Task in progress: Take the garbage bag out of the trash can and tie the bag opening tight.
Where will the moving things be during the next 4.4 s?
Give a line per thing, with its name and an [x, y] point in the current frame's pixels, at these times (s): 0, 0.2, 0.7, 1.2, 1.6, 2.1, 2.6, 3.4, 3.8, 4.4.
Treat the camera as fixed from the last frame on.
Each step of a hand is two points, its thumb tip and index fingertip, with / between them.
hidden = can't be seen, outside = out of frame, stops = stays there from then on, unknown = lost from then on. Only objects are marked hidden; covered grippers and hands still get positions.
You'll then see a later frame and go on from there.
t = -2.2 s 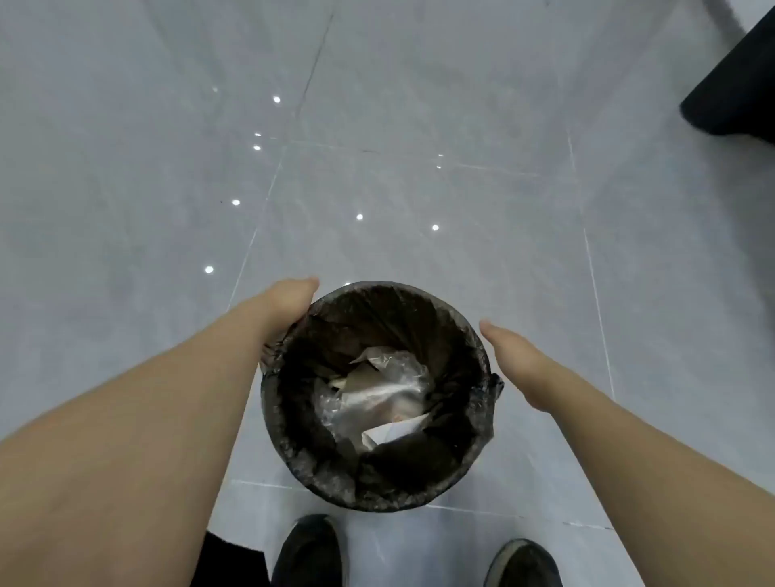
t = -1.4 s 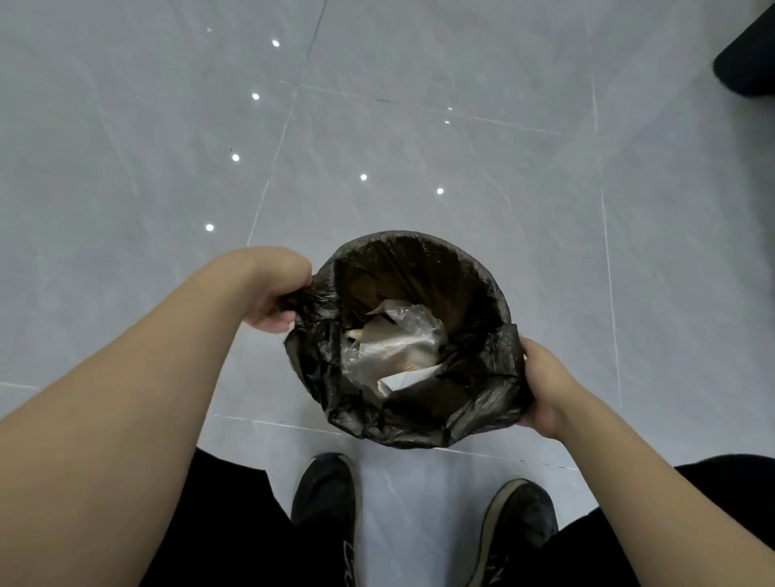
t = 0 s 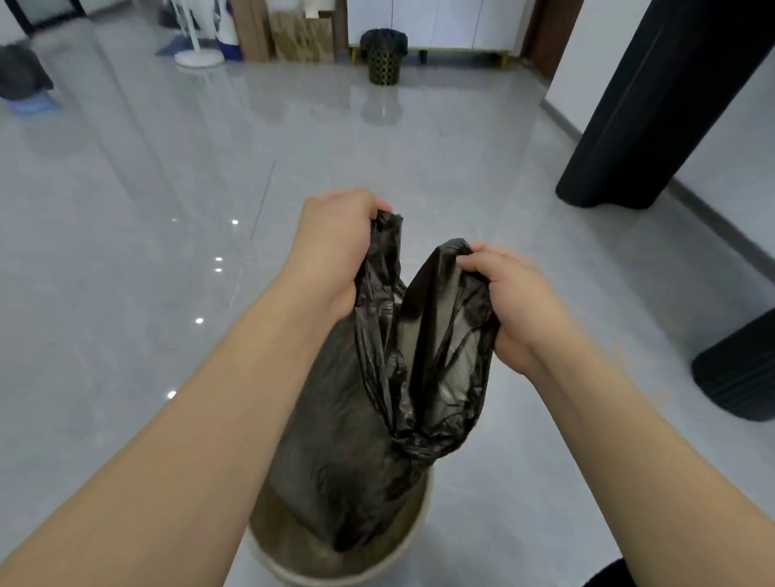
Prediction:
black plastic garbage bag: [381, 399] [445, 330] [565, 283] [530, 367] [542, 371] [528, 379] [516, 412] [526, 428] [543, 423] [551, 401]
left hand: [372, 222]/[397, 216] [475, 110]/[495, 108] [532, 190]/[536, 188] [484, 347]/[467, 313] [536, 377]/[541, 341] [520, 390]/[521, 384] [463, 414]/[453, 393] [470, 429]/[450, 389] [488, 420]/[500, 426] [496, 449]/[497, 441]
right hand: [456, 265]/[441, 253] [542, 183]/[519, 172] [633, 236]/[616, 233] [623, 372]/[610, 364] [659, 388]/[653, 377] [593, 407]/[586, 379] [565, 468]/[599, 459] [575, 488]/[590, 496] [604, 455]/[605, 471] [613, 416]/[612, 418]

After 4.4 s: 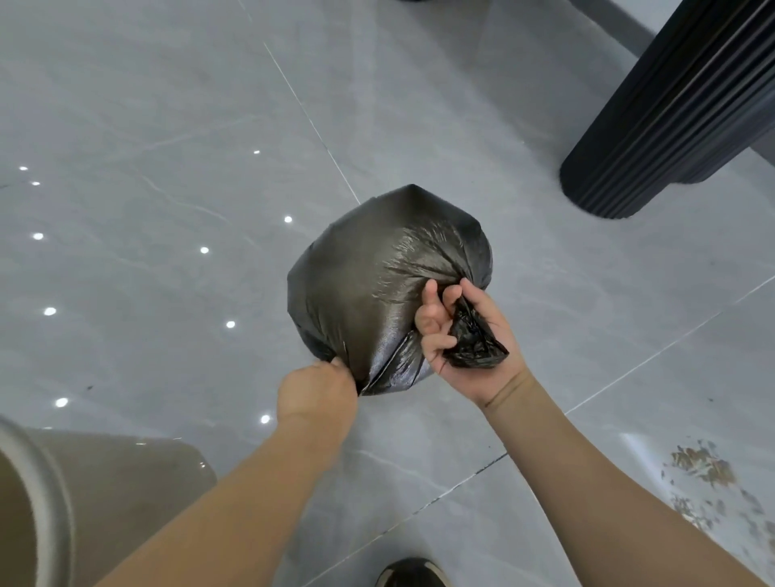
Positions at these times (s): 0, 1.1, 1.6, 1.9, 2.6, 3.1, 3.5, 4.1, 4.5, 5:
black plastic garbage bag: [385, 288] [396, 286] [382, 286] [389, 268] [375, 299] [362, 311] [348, 314] [339, 380] [338, 352] [336, 339]
left hand: [327, 383]/[333, 367] [343, 358]/[352, 348] [287, 352]/[291, 289] [294, 330]/[319, 304] [276, 331]/[274, 333] [299, 307]/[291, 313] [264, 294]/[274, 282] [324, 276]/[333, 273] [304, 270]/[309, 288] [299, 262]/[310, 274]
right hand: [455, 285]/[448, 292] [460, 280]/[450, 249] [431, 267]/[429, 241] [444, 239]/[445, 212] [365, 306]/[367, 284] [382, 295]/[369, 285] [336, 326]/[321, 274] [339, 374]/[336, 380] [355, 311]/[355, 297] [371, 313]/[346, 278]

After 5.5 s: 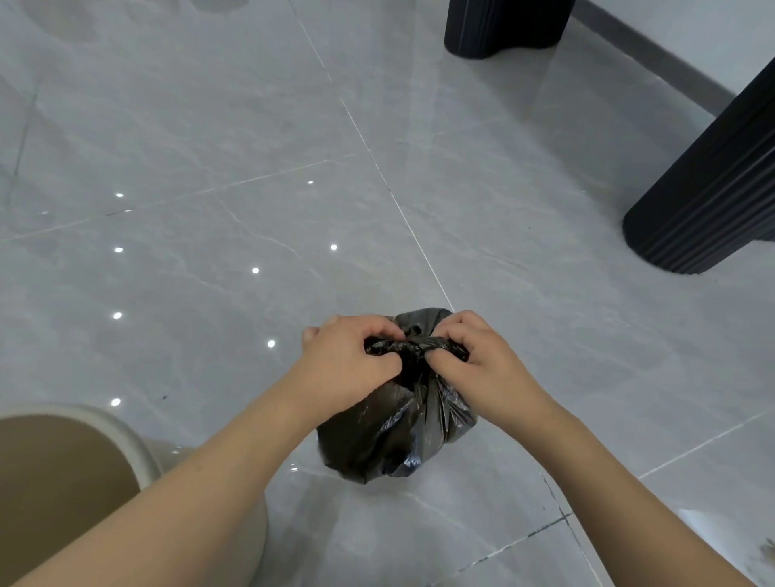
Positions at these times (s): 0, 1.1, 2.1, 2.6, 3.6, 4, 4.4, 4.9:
black plastic garbage bag: [400, 397] [407, 410] [412, 387] [409, 399] [415, 390] [436, 393] [435, 400] [435, 423]
left hand: [402, 350]/[412, 331] [397, 350]/[408, 349] [344, 315]/[341, 346] [305, 331]/[321, 321] [370, 364]/[343, 366] [410, 389]/[401, 405] [401, 367]/[405, 381] [395, 331]/[399, 344]
right hand: [428, 351]/[425, 357] [434, 352]/[419, 343] [473, 306]/[485, 340] [478, 343]/[505, 366] [469, 350]/[474, 376] [453, 341]/[437, 347] [444, 384]/[424, 366] [410, 390]/[432, 400]

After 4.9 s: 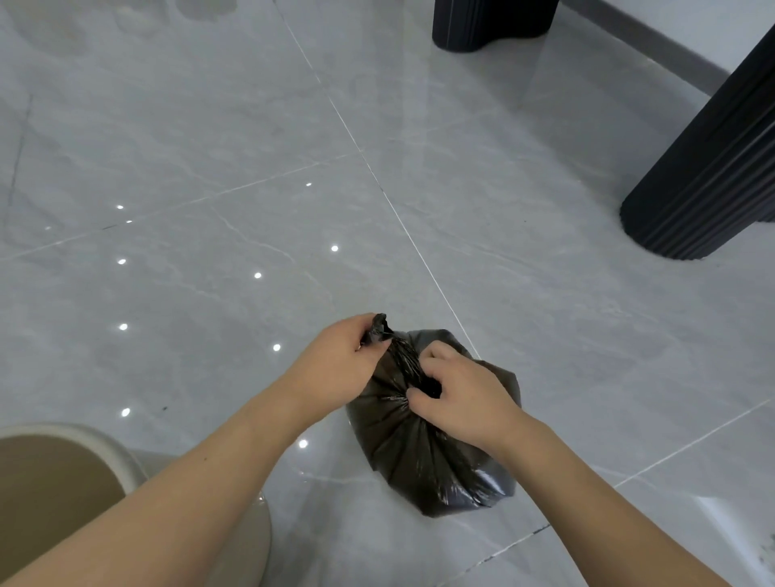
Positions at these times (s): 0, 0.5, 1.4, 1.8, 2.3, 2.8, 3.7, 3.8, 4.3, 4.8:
black plastic garbage bag: [431, 424] [430, 415] [436, 399] [429, 393] [421, 381] [420, 412] [443, 413] [441, 420] [442, 439] [437, 433]
left hand: [387, 333]/[392, 345] [372, 337]/[390, 347] [390, 340]/[415, 357] [374, 331]/[389, 340] [387, 316]/[387, 323] [404, 331]/[408, 312] [426, 362]/[430, 351] [427, 361]/[430, 355] [420, 363]/[420, 368] [409, 363]/[411, 370]
right hand: [405, 392]/[427, 400] [418, 376]/[427, 381] [448, 362]/[443, 344] [451, 362]/[435, 347] [443, 352]/[433, 343] [436, 353]/[428, 337] [447, 354]/[434, 337] [447, 356]/[436, 336] [449, 381]/[433, 383] [451, 368]/[426, 349]

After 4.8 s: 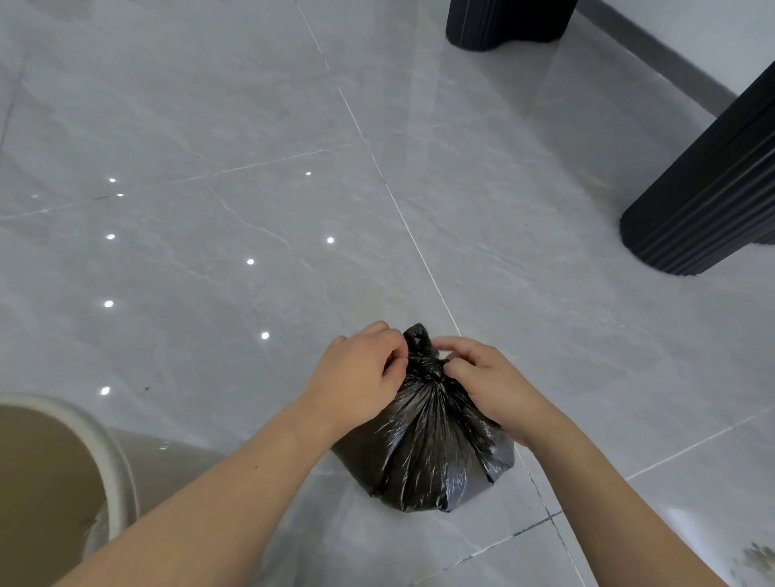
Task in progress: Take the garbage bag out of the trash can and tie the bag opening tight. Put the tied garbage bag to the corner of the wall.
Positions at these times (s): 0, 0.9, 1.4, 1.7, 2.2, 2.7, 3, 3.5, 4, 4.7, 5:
black plastic garbage bag: [426, 430] [437, 429] [432, 423] [435, 420] [434, 410] [422, 390] [420, 393] [410, 400] [289, 193] hidden hidden
left hand: [402, 358]/[404, 365] [419, 373]/[430, 342] [434, 362]/[426, 367] [424, 338]/[429, 344] [406, 342]/[414, 341] [355, 353]/[364, 355] [352, 350]/[362, 359] [364, 355]/[375, 357] [192, 88]/[220, 92] unknown
right hand: [445, 365]/[420, 345] [467, 378]/[443, 371] [466, 376]/[447, 356] [464, 365]/[444, 343] [464, 354]/[444, 329] [491, 347]/[465, 326] [481, 340]/[455, 338] [439, 361]/[429, 358] [338, 91]/[323, 91] unknown

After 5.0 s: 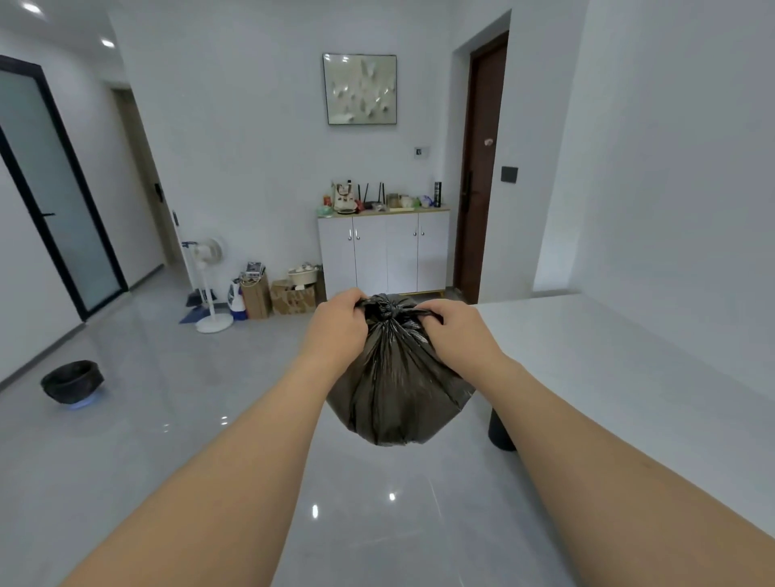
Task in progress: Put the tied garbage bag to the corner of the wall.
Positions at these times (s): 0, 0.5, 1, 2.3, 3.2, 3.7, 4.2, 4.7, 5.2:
black plastic garbage bag: [397, 373] [418, 346] [393, 286] [330, 223] [361, 211] [412, 220] [438, 236] [460, 298] [471, 350]
left hand: [354, 305]/[367, 304] [381, 280]/[392, 283] [367, 242]/[374, 246] [318, 204]/[322, 206] [357, 197]/[361, 199] [416, 208]/[420, 211] [444, 227]/[448, 229] [462, 291]/[466, 294] [475, 342]/[477, 345]
right hand: [425, 311]/[412, 307] [441, 288]/[429, 287] [410, 246]/[401, 249] [340, 205]/[337, 207] [370, 200]/[368, 202] [421, 211]/[419, 212] [448, 229]/[447, 230] [467, 296]/[467, 296] [480, 348]/[480, 349]

